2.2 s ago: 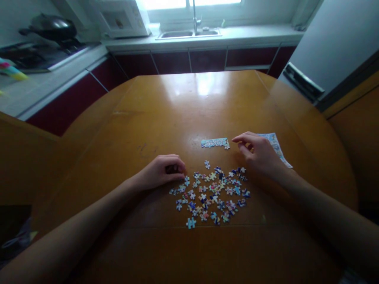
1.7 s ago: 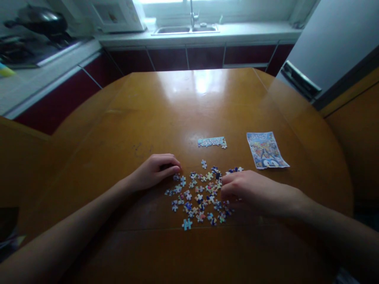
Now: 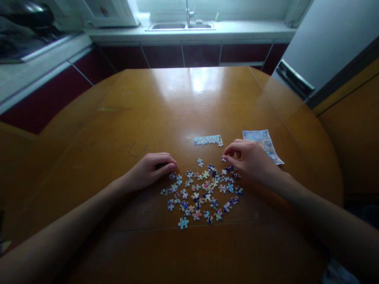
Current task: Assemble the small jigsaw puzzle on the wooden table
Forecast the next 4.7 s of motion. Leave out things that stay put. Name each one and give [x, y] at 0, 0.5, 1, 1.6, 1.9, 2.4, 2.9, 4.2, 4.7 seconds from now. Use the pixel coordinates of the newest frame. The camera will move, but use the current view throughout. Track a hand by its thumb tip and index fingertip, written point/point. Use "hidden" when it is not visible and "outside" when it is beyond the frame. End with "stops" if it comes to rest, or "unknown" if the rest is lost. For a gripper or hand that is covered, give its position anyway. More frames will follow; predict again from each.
right hand: [227, 157]/[226, 159] [227, 195]/[228, 199] [220, 188]/[209, 189] [214, 191]/[209, 190] [213, 187]/[212, 191] [209, 180]/[208, 184] [219, 174]/[207, 177] [233, 146]/[222, 146] [238, 140]/[230, 140]

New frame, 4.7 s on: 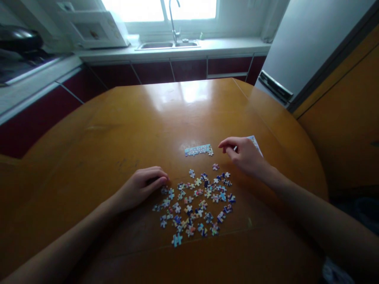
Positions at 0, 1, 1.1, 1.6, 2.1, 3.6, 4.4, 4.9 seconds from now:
light blue jigsaw piece: [165, 190] [165, 190] [165, 190] [163, 189] [162, 186] [166, 183] stops
left hand: [166, 180]/[166, 184] [162, 175]/[167, 175] [163, 178]/[168, 177] [161, 187]/[168, 187] [160, 192]/[157, 187] [161, 174]/[163, 175] [164, 179]/[167, 178] [164, 186]/[165, 181]
right hand: [226, 149]/[218, 150] [220, 160]/[218, 164] stops

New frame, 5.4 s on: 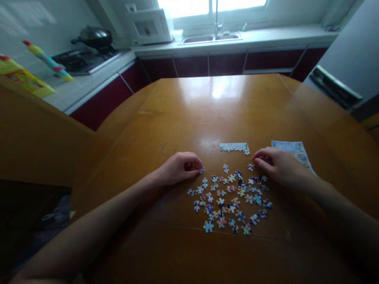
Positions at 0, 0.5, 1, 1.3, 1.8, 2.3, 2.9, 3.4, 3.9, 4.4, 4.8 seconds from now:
light blue jigsaw piece: [203, 170] [239, 150] [240, 151] [241, 151] [242, 150] [242, 149] [240, 150] [240, 151] [240, 152] [240, 164] [238, 163]
left hand: [199, 172]/[200, 171] [239, 152]/[238, 151] [240, 153]/[241, 149] [241, 151]/[241, 149] [240, 151]/[244, 150] [239, 151]/[246, 148] [240, 151]/[241, 150] [241, 153]/[243, 148] [241, 151]/[240, 151] [242, 163]/[239, 163] [235, 143]/[236, 143]

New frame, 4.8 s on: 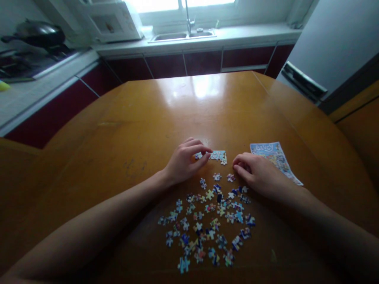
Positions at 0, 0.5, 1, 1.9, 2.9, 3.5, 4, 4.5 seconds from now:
left hand: [210, 155]/[213, 154] [209, 162]/[211, 155] [208, 152]/[211, 152] [207, 150]/[210, 149] [206, 147]/[209, 147] stops
right hand: [236, 167]/[234, 171] [236, 163]/[229, 163] [241, 162]/[235, 164] [246, 177]/[244, 181] [251, 182]/[250, 187] [250, 191]/[254, 198] [251, 190]/[250, 197] [246, 201]/[247, 208]

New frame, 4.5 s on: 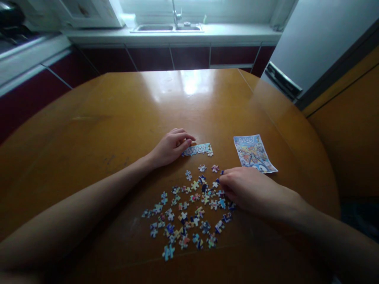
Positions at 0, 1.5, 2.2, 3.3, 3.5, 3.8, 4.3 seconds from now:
right hand: [228, 189]/[229, 196] [219, 183]/[223, 187] [224, 181]/[225, 186] [229, 190]/[233, 198] [237, 194]/[241, 202] [240, 198]/[244, 205] [237, 203]/[233, 206]

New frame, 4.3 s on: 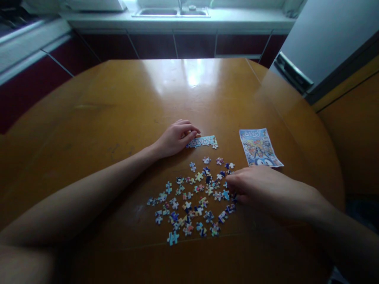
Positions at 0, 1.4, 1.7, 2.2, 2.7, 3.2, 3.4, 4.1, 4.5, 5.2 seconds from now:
dark blue jigsaw piece: hidden hidden hidden hidden [194, 226] [198, 203] [201, 192] [222, 155] stops
right hand: [241, 195]/[236, 197] [213, 219]/[217, 224] [213, 220]/[214, 225] [201, 232]/[200, 231] [204, 228]/[197, 233] [199, 210]/[199, 206] [203, 197]/[202, 195] [225, 154]/[220, 155] [230, 149]/[223, 151] [201, 218]/[199, 217]

